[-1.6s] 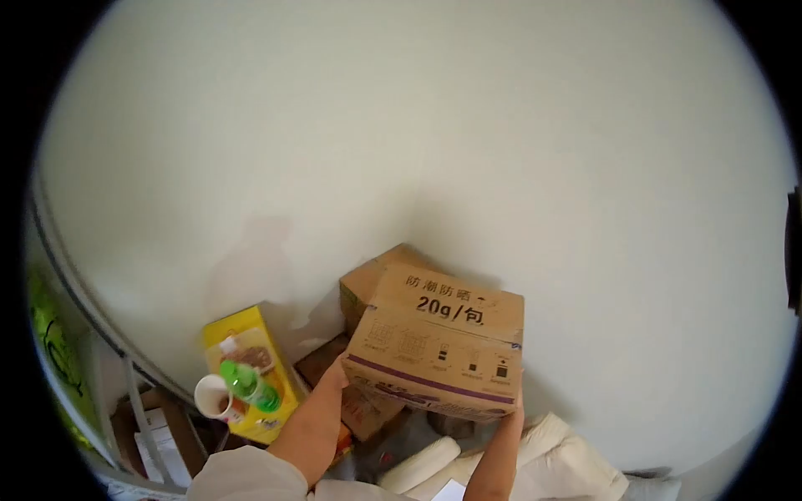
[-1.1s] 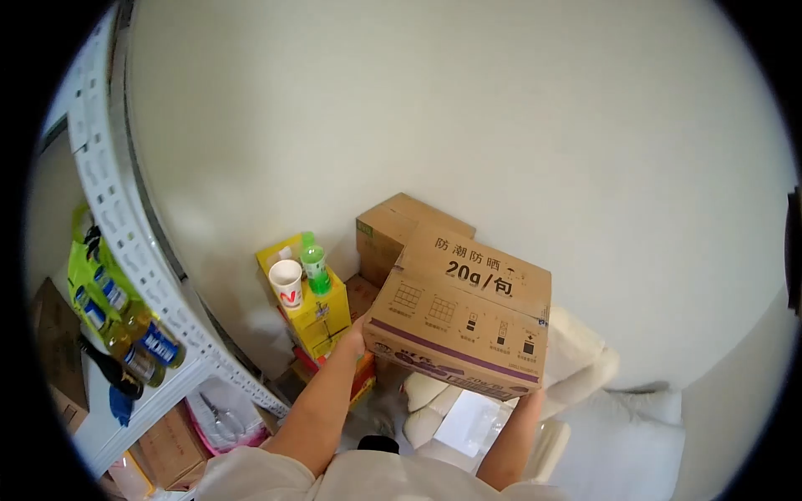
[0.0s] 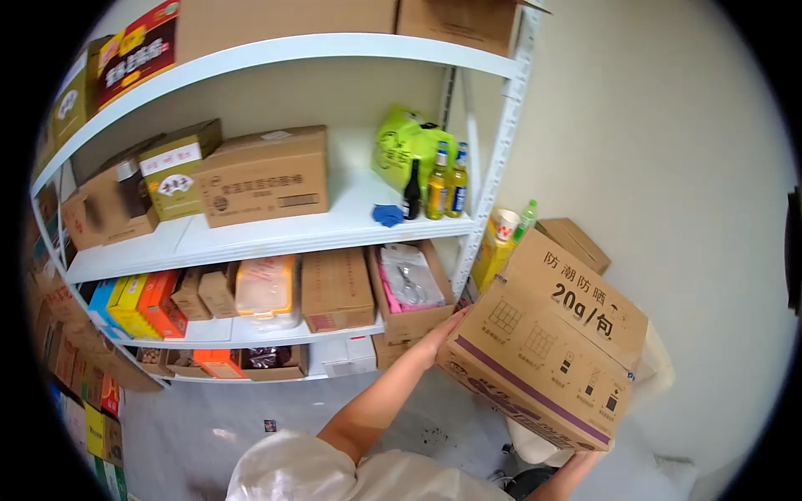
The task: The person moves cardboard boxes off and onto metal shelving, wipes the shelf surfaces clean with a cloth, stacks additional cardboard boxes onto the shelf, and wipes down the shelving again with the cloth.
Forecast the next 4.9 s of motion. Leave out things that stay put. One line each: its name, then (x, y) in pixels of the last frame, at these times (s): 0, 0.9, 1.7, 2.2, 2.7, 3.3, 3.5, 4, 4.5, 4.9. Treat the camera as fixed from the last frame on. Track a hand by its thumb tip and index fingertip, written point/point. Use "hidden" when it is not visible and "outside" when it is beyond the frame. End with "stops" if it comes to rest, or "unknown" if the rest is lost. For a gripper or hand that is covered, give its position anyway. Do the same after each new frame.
cardboard QQ candy box with purple print: (548, 341) (245, 180) (244, 136) (250, 128) (251, 129) (254, 135) stops
blue cleaning cloth: (387, 215) (387, 215) (387, 215) (387, 215) (387, 215) (387, 215) (387, 215) (339, 220) (324, 229) (327, 232)
left hand: (463, 314)/(474, 310) (151, 206)/(171, 202) (160, 155)/(176, 156) (187, 159)/(187, 156) (191, 168)/(189, 164) (190, 216)/(182, 210) (202, 268)/(200, 261) (217, 311)/(222, 311) (188, 356)/(193, 355) (201, 373)/(206, 372)
right hand: (617, 407)/(606, 393) (337, 186)/(325, 181) (315, 118)/(315, 127) (297, 131)/(311, 128) (299, 135)/(313, 132) (297, 182)/(312, 174) (339, 192)/(350, 190) (293, 225)/(320, 213) (295, 237)/(298, 231) (306, 242)/(309, 231)

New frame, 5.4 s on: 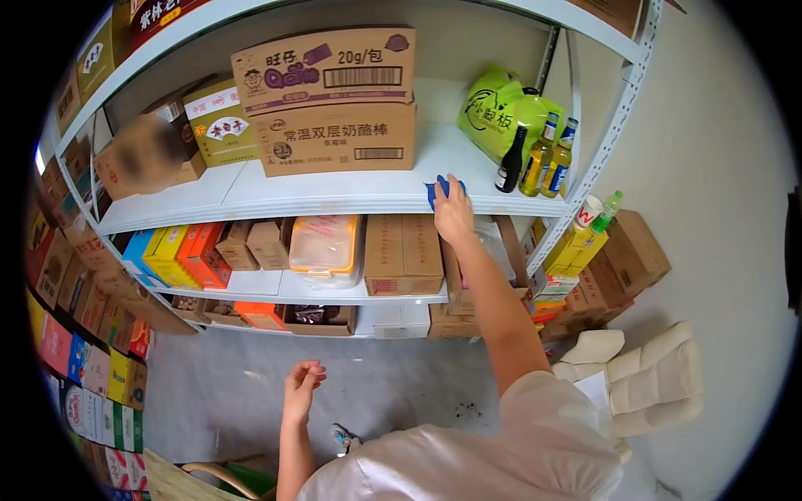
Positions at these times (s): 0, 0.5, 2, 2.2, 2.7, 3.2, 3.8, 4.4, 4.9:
blue cleaning cloth: (444, 192) (458, 196) (452, 205) (452, 204) (450, 204) (453, 207) (448, 205) (435, 191) (402, 182)
left hand: (315, 367)/(318, 364) (341, 383)/(342, 379) (344, 402)/(347, 399) (343, 399)/(345, 396) (338, 406)/(340, 402) (337, 406)/(339, 403) (336, 397)/(337, 393) (339, 362)/(342, 362) (336, 342)/(339, 343)
right hand: (436, 201)/(440, 183) (446, 208)/(452, 187) (446, 214)/(448, 196) (444, 212)/(447, 194) (445, 212)/(445, 194) (450, 214)/(448, 198) (444, 210)/(445, 197) (428, 201)/(431, 187) (394, 194)/(399, 179)

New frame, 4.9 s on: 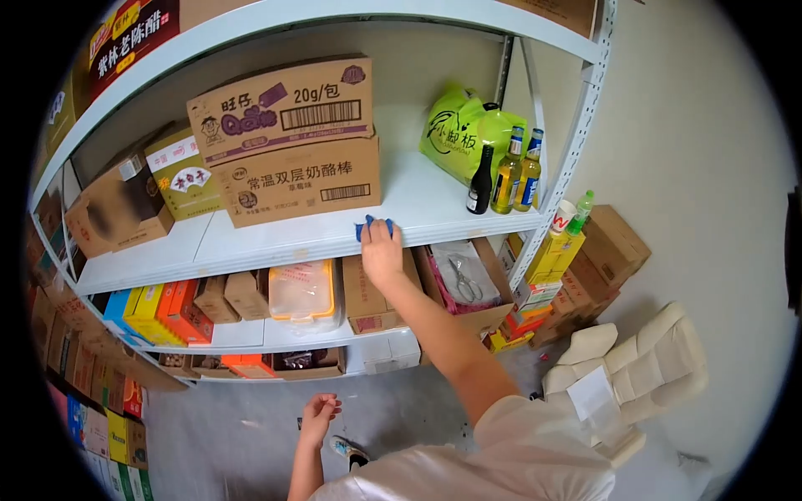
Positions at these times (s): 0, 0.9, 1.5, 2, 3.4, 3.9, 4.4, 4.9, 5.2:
blue cleaning cloth: (373, 229) (341, 247) (219, 266) (150, 281) (105, 261) (141, 240) (178, 220) (196, 227) (216, 231)
left hand: (332, 399)/(335, 398) (336, 415)/(338, 412) (246, 402)/(250, 398) (175, 400)/(180, 398) (113, 306)/(115, 305) (111, 289)/(113, 285) (114, 273)/(114, 267) (128, 259)/(126, 255) (127, 258)/(126, 255)
right hand: (366, 240)/(369, 224) (332, 262)/(334, 246) (217, 281)/(213, 263) (149, 294)/(145, 280) (99, 270)/(104, 259) (136, 249)/(142, 239) (170, 225)/(180, 214) (186, 234)/(199, 222) (208, 238)/(220, 225)

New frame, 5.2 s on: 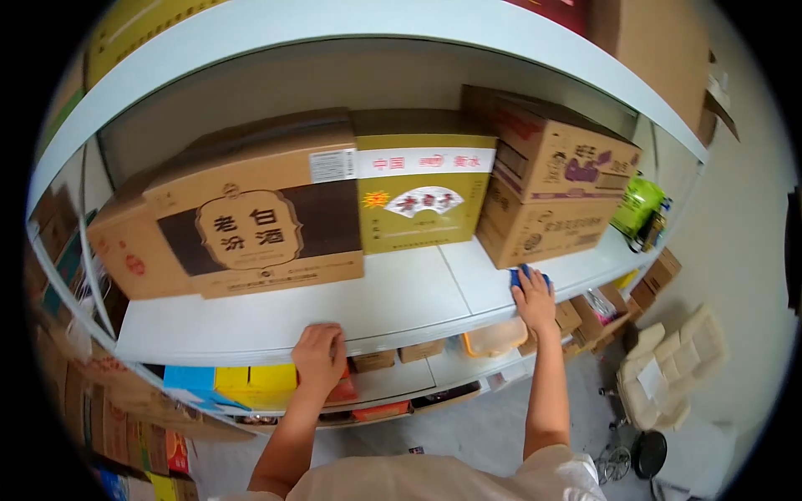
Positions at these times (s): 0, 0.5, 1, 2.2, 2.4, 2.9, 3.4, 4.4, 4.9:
blue cleaning cloth: (528, 279) (432, 310) (230, 350) (212, 333) (215, 331) (145, 349) (108, 336) (105, 360) (116, 354)
left hand: (335, 336)/(336, 331) (319, 368)/(314, 358) (181, 411)/(176, 404) (129, 431)/(130, 427) (128, 431)/(129, 426) (134, 438)/(134, 433) (97, 422)/(98, 418) (100, 432)/(101, 428) (123, 434)/(125, 431)
right hand: (514, 289)/(522, 271) (407, 326)/(426, 303) (213, 372)/(231, 341) (187, 343)/(215, 318) (193, 344)/(220, 319) (136, 371)/(148, 340) (100, 353)/(110, 334) (107, 372)/(103, 356) (118, 365)/(113, 352)

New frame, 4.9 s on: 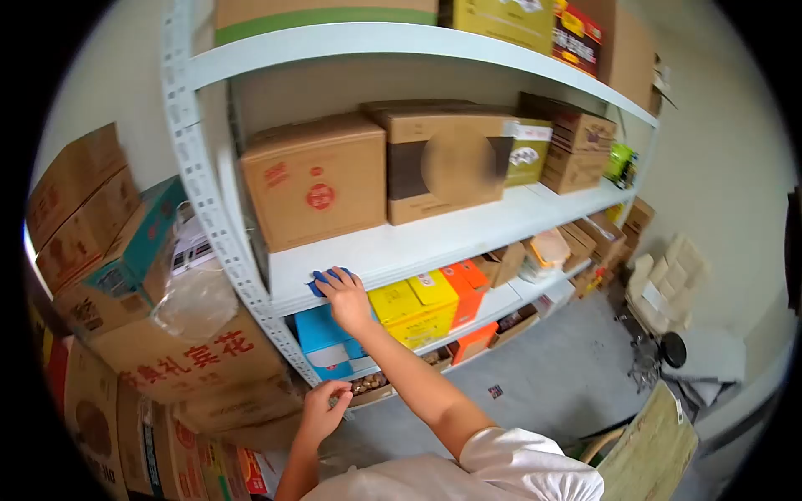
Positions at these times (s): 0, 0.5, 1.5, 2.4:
blue cleaning cloth: (328, 282) (381, 265) (328, 301) (73, 270)
left hand: (347, 394)/(347, 388) (400, 375)/(400, 370) (319, 436)/(317, 428) (143, 455)/(143, 449)
right hand: (331, 296)/(321, 282) (376, 279)/(370, 265) (337, 316)/(326, 300) (75, 279)/(75, 245)

